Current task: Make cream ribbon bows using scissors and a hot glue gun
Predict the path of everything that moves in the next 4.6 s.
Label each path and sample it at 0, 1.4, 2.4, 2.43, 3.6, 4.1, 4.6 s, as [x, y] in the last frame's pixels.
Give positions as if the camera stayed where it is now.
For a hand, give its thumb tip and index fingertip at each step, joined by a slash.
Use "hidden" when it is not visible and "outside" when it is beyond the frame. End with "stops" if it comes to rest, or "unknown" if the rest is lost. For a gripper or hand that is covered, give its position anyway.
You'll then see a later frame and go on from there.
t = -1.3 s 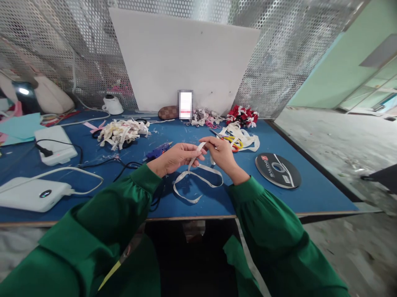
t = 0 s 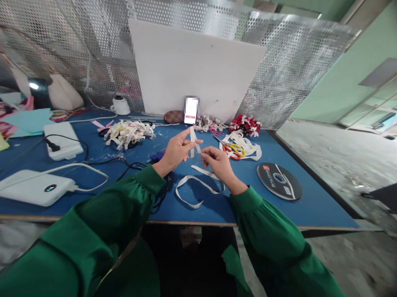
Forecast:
short cream ribbon strip: [194, 139] [207, 146] [205, 154] [205, 154] [195, 141] [198, 145] [199, 149]
left hand: [196, 145]/[194, 125] [203, 157]/[207, 145] [205, 162]/[214, 152] [205, 161]/[213, 151] [199, 143]/[199, 128] [201, 149]/[201, 134] [204, 155]/[203, 142]
right hand: [200, 153]/[201, 155] [211, 147]/[206, 145] [215, 153]/[219, 141] [216, 152]/[219, 141] [202, 152]/[197, 153] [202, 151]/[199, 154] [204, 152]/[202, 156]

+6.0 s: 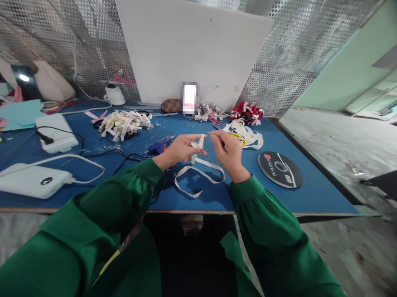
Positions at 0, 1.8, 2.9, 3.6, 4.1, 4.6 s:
left hand: [205, 151]/[208, 138] [203, 145]/[204, 130] [204, 152]/[210, 141] [209, 155]/[213, 141] [206, 148]/[208, 133] [206, 147]/[208, 132]
right hand: [211, 137]/[206, 137] [208, 139]/[209, 144] [201, 144]/[202, 149] [203, 147]/[200, 138] [204, 140]/[202, 141] [200, 146]/[204, 150]

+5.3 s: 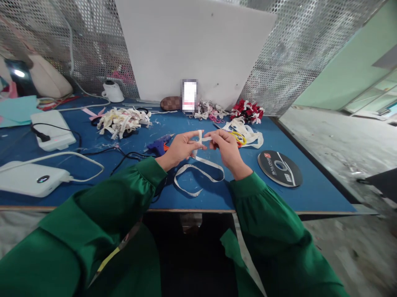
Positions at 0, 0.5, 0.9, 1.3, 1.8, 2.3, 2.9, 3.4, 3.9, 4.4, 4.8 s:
short cream ribbon strip: [201, 139] [203, 143] [202, 141] [203, 145] [206, 142] [208, 142] [210, 144] [211, 141] [208, 136] [204, 136] [201, 138]
left hand: [204, 146]/[204, 132] [205, 149]/[209, 141] [204, 137]/[206, 142] [201, 131]/[209, 148] [203, 141]/[202, 150] [204, 138]/[204, 144] [206, 143]/[203, 153] [209, 142]/[203, 151] [205, 141]/[199, 149] [201, 141]/[198, 147] [199, 140]/[196, 146]
right hand: [210, 133]/[211, 143] [209, 134]/[212, 148] [204, 145]/[204, 140] [202, 146]/[205, 151] [201, 140]/[205, 146] [208, 134]/[213, 141] [206, 136]/[211, 142] [209, 134]/[214, 140] [211, 131]/[215, 138] [204, 139]/[205, 128] [202, 142]/[200, 139]

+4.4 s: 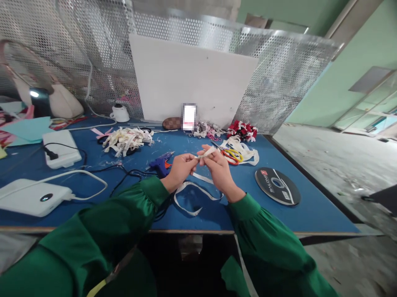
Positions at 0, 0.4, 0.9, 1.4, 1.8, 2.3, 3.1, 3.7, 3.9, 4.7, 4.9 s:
left hand: [200, 160]/[198, 165] [198, 158]/[196, 164] [200, 161]/[197, 165] [200, 163]/[200, 166] [200, 163]/[199, 166] [200, 161]/[199, 166] [199, 163]/[201, 165] [200, 164]/[202, 166] [203, 165]/[202, 170] [208, 164]/[203, 167] [206, 160]/[200, 171]
right hand: [204, 158]/[204, 148] [202, 161]/[199, 158] [202, 157]/[204, 162] [205, 157]/[208, 160] [205, 159]/[202, 161] [205, 163]/[200, 160] [202, 163]/[205, 167] [204, 162]/[205, 161] [204, 162]/[203, 160] stops

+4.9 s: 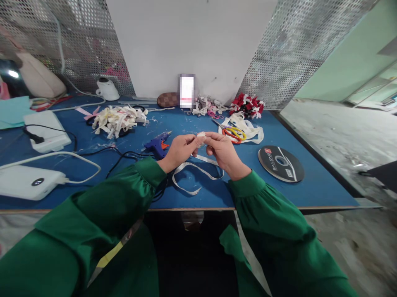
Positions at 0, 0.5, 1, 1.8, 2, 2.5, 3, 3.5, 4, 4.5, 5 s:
short cream ribbon strip: [201, 136] [198, 135] [193, 136] [192, 133] [190, 134] [196, 136] [197, 135] [194, 139] [195, 135] [195, 141] [194, 136]
left hand: [204, 138]/[198, 151] [203, 136]/[198, 149] [194, 127]/[196, 142] [194, 124]/[194, 140] [188, 120]/[197, 131] [199, 127]/[201, 141] [204, 131]/[196, 151] [196, 127]/[203, 136] [199, 130]/[195, 145] [198, 131]/[189, 147] [200, 130]/[198, 142]
right hand: [201, 138]/[200, 137] [199, 137]/[196, 138] [200, 138]/[194, 135] [202, 136]/[198, 133] [203, 137]/[198, 136] [199, 140]/[200, 142] [201, 140]/[201, 144] [199, 143]/[201, 149] [201, 139]/[207, 147] [199, 140]/[202, 151] [207, 133]/[205, 143]

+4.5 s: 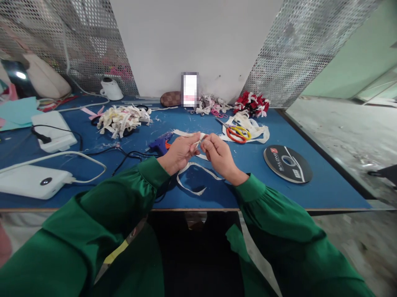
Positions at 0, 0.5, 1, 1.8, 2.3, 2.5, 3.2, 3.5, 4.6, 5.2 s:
short cream ribbon strip: [200, 140] [199, 135] [200, 142] [207, 145] [205, 139] [204, 139] [202, 138] [202, 140] [203, 136] [203, 136]
left hand: [203, 130]/[193, 147] [205, 129]/[203, 142] [201, 151]/[211, 132] [196, 153]/[214, 136] [201, 150]/[210, 132] [203, 138]/[208, 134] [206, 138]/[205, 139] [209, 140]/[204, 144] [208, 137]/[207, 139] [206, 136]/[208, 137]
right hand: [204, 140]/[207, 150] [213, 133]/[210, 143] [203, 139]/[204, 138] [203, 143]/[201, 146] [205, 140]/[208, 147] [203, 140]/[206, 149] [209, 136]/[208, 146] [204, 141]/[209, 150] [202, 143]/[203, 152] [202, 141]/[203, 147]

